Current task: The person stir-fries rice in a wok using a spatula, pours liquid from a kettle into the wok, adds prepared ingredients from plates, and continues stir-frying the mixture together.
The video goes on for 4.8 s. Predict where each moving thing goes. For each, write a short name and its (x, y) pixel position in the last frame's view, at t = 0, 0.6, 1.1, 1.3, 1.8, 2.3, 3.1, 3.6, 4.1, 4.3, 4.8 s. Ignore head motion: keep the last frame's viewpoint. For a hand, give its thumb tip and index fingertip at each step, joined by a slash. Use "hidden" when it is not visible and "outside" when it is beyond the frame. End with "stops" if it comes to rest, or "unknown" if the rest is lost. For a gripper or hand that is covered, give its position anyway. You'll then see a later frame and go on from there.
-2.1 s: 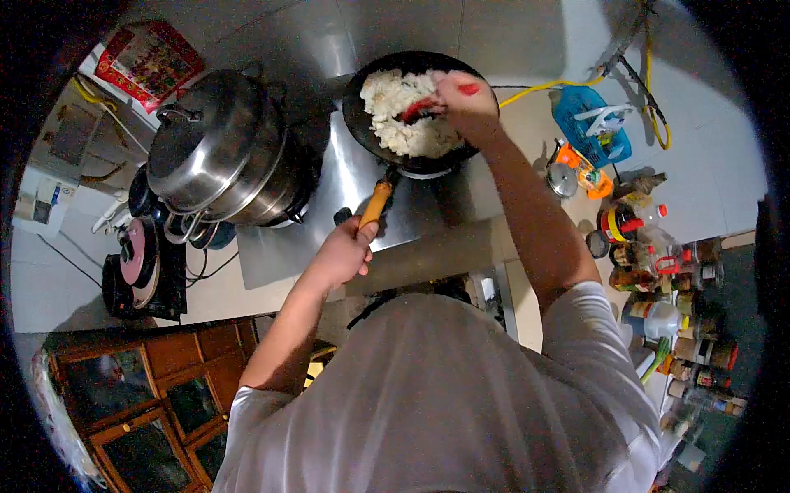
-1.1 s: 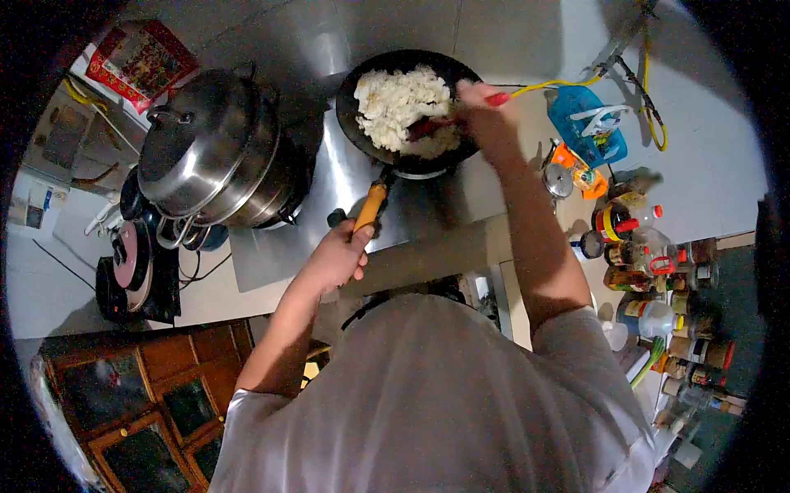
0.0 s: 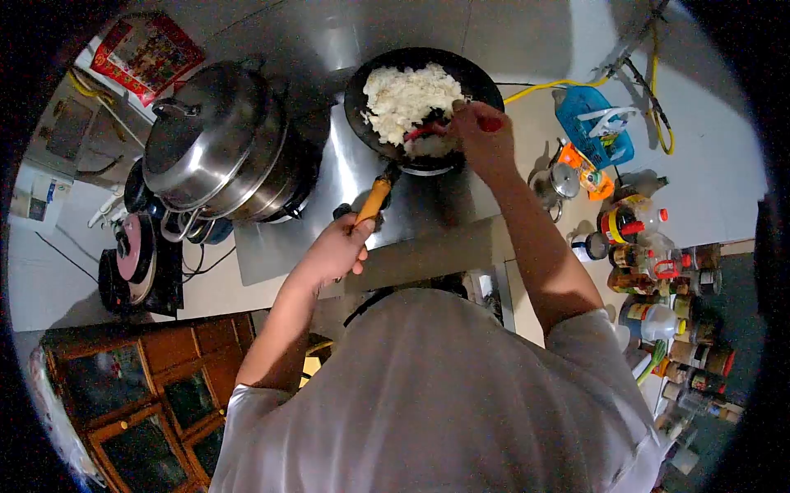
black wok with wooden handle: (420, 108) (419, 110) (419, 107) (418, 110) (422, 110) (437, 110) (434, 108) (421, 110) (403, 109) stops
red spatula: (444, 128) (461, 123) (460, 113) (450, 113) (454, 113) (475, 127) (496, 135) (481, 132) (452, 107) (447, 80) (440, 104)
right hand: (451, 103)/(451, 124) (475, 98)/(480, 119) (468, 69)/(473, 96) (457, 78)/(462, 102) (469, 90)/(470, 105) (484, 103)/(481, 117) (507, 105)/(505, 125) (507, 120)/(500, 129) (459, 86)/(461, 102) (459, 63)/(457, 79) (449, 89)/(451, 105)

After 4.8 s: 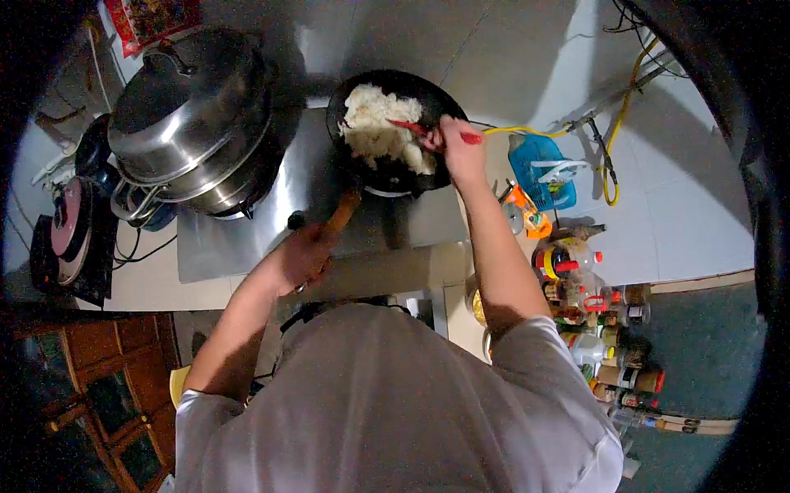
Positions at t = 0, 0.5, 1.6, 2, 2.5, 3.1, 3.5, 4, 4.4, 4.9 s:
black wok with wooden handle: (397, 131) (397, 132) (397, 132) (398, 132) (398, 134) (401, 132) (427, 136) (431, 138) (420, 135) (400, 133)
red spatula: (430, 133) (441, 130) (410, 132) (415, 124) (404, 115) (434, 123) (383, 156) (386, 155) (379, 158) (371, 162)
small steel kettle: (510, 217) (510, 217) (510, 217) (510, 217) (510, 217) (510, 217) (510, 217) (512, 220) (539, 218) (497, 199)
left hand: (337, 232)/(334, 247) (328, 233)/(333, 245) (337, 244)/(334, 254) (338, 244)/(334, 252) (334, 246)/(333, 253) (338, 243)/(339, 247) (358, 224)/(350, 213) (367, 216)/(352, 198) (350, 230)/(342, 215) (330, 240)/(332, 227)
right hand: (442, 121)/(439, 136) (459, 111)/(458, 127) (427, 107)/(428, 122) (428, 102)/(428, 118) (418, 89)/(422, 106) (446, 116)/(441, 122) (453, 201)/(456, 175) (503, 236)/(490, 243) (555, 246)/(545, 262) (541, 205)/(554, 227)

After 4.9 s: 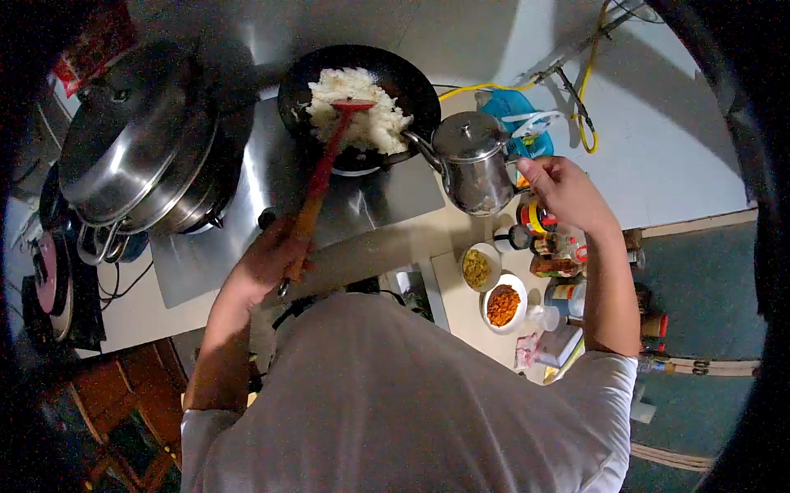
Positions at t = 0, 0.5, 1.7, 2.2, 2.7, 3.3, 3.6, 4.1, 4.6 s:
black wok with wooden handle: (357, 108) (347, 108) (347, 107) (371, 109) (381, 107) (369, 107) (357, 109) (348, 108) (349, 108)
red spatula: (332, 144) (331, 146) (332, 147) (338, 140) (338, 140) (338, 138) (367, 101) (405, 140) (378, 134)
small steel kettle: (473, 164) (461, 158) (449, 142) (498, 186) (486, 187) stops
left hand: (301, 237)/(302, 222) (298, 248)/(305, 241) (300, 247)/(306, 247) (299, 237)/(307, 230) (307, 227)/(312, 228) (305, 238)/(307, 227) (300, 241)/(305, 235) (304, 241)/(310, 239) (304, 233)/(309, 242)
right hand: (522, 164)/(539, 186) (505, 146)/(530, 164) (501, 139)/(523, 159) (525, 216)/(514, 233) (487, 203)/(477, 215) (328, 190)/(321, 159) (372, 111)/(363, 105) (439, 122)/(431, 142) (406, 141)/(399, 152)

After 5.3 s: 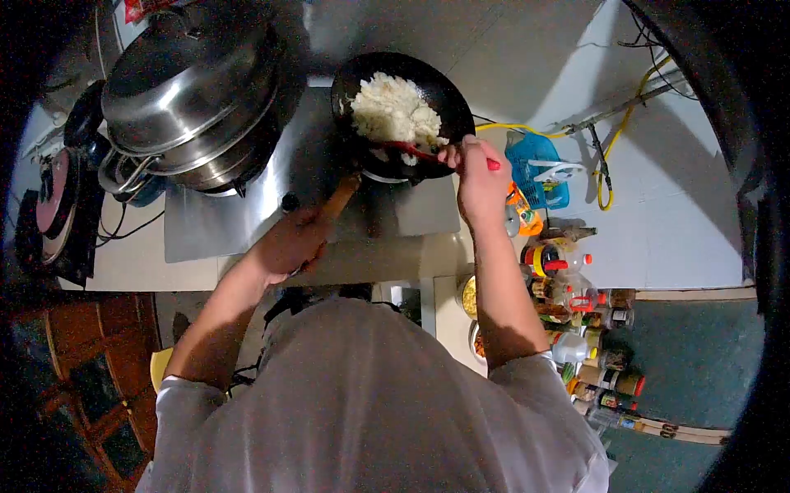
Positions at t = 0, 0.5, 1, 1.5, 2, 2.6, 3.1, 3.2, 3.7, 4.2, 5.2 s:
black wok with wooden handle: (401, 116) (388, 115) (382, 116) (370, 116) (391, 130) (407, 130) (402, 130) (399, 130) (396, 126) (396, 122) (388, 116)
red spatula: (430, 155) (423, 140) (418, 146) (411, 147) (424, 153) (441, 152) (438, 145) (442, 138) (451, 137) (446, 134) (433, 136)
left hand: (325, 220)/(327, 227) (322, 224)/(319, 237) (319, 216)/(316, 227) (309, 200)/(298, 226) (324, 215)/(307, 234) (315, 218)/(319, 217) (323, 225)/(319, 231) (323, 227)/(319, 234) (319, 222)/(318, 228) (316, 218)/(312, 232) (312, 212)/(316, 217)
right hand: (461, 131)/(453, 153) (456, 110)/(447, 139) (444, 113)/(432, 141) (413, 115)/(412, 138) (443, 135)/(433, 161) (458, 193)/(451, 174) (473, 184)/(453, 164) (476, 167)/(462, 160) (500, 154)/(481, 143) (492, 148)/(475, 138) (459, 124)/(463, 120)

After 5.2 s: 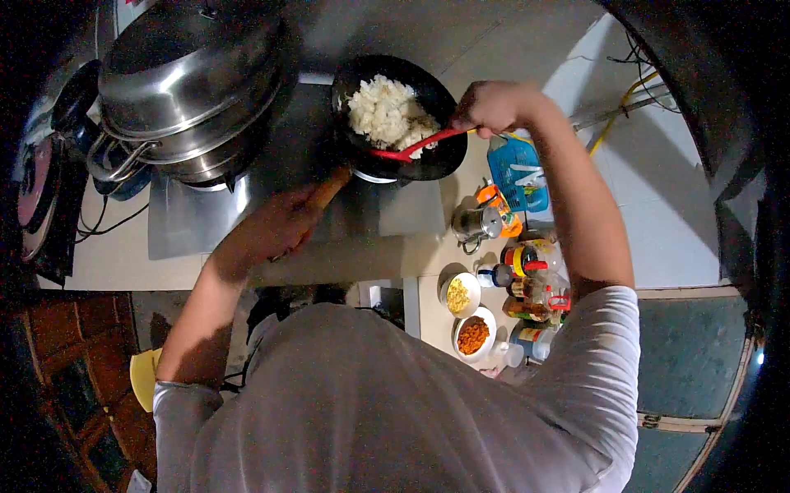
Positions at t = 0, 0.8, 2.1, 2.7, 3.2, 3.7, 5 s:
black wok with wooden handle: (399, 118) (396, 119) (403, 123) (403, 121) (401, 122) (402, 123) (414, 120)
red spatula: (430, 139) (419, 144) (422, 131) (436, 165) (422, 165) (423, 165) (442, 132)
left hand: (319, 210)/(320, 214) (319, 214)/(320, 215) (324, 214)/(325, 210) (326, 210)/(327, 204) (319, 210)/(323, 205) (325, 213)/(327, 209) (328, 214)/(334, 202)
right hand: (462, 130)/(465, 127) (471, 134)/(454, 132) (459, 127)/(468, 129) (488, 187)/(475, 172) (462, 182)/(460, 174) (462, 178)/(459, 172) (463, 163)/(461, 147)

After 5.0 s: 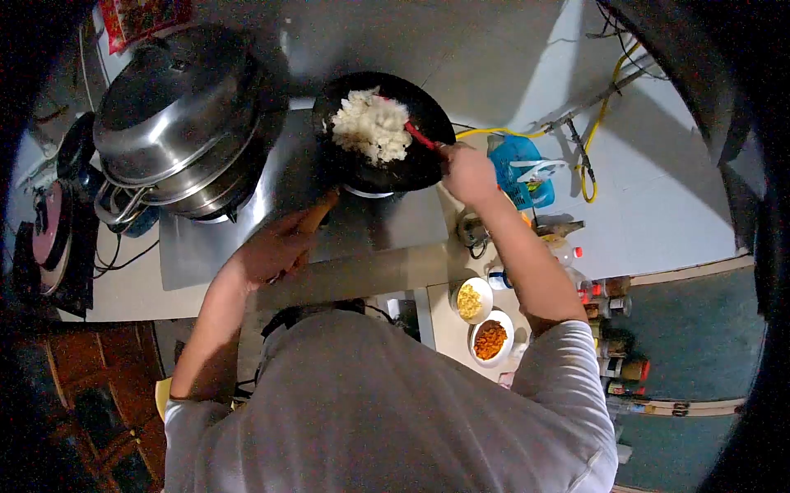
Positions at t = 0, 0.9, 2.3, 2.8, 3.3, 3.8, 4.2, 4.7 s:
black wok with wooden handle: (384, 133) (395, 132) (402, 136) (407, 137) (408, 138) (402, 137) stops
red spatula: (423, 139) (413, 109) (450, 136) (455, 141) (422, 131) (407, 115) (428, 112) (425, 130)
left hand: (312, 235)/(319, 223) (324, 252)/(321, 219) (325, 235)/(321, 219) stops
right hand: (449, 168)/(444, 152) (460, 120)/(444, 110) (462, 115)/(456, 131) (466, 112)/(464, 132) (434, 101)/(431, 117) (421, 83)/(414, 98) (431, 92)/(426, 104) (442, 107)/(434, 118)

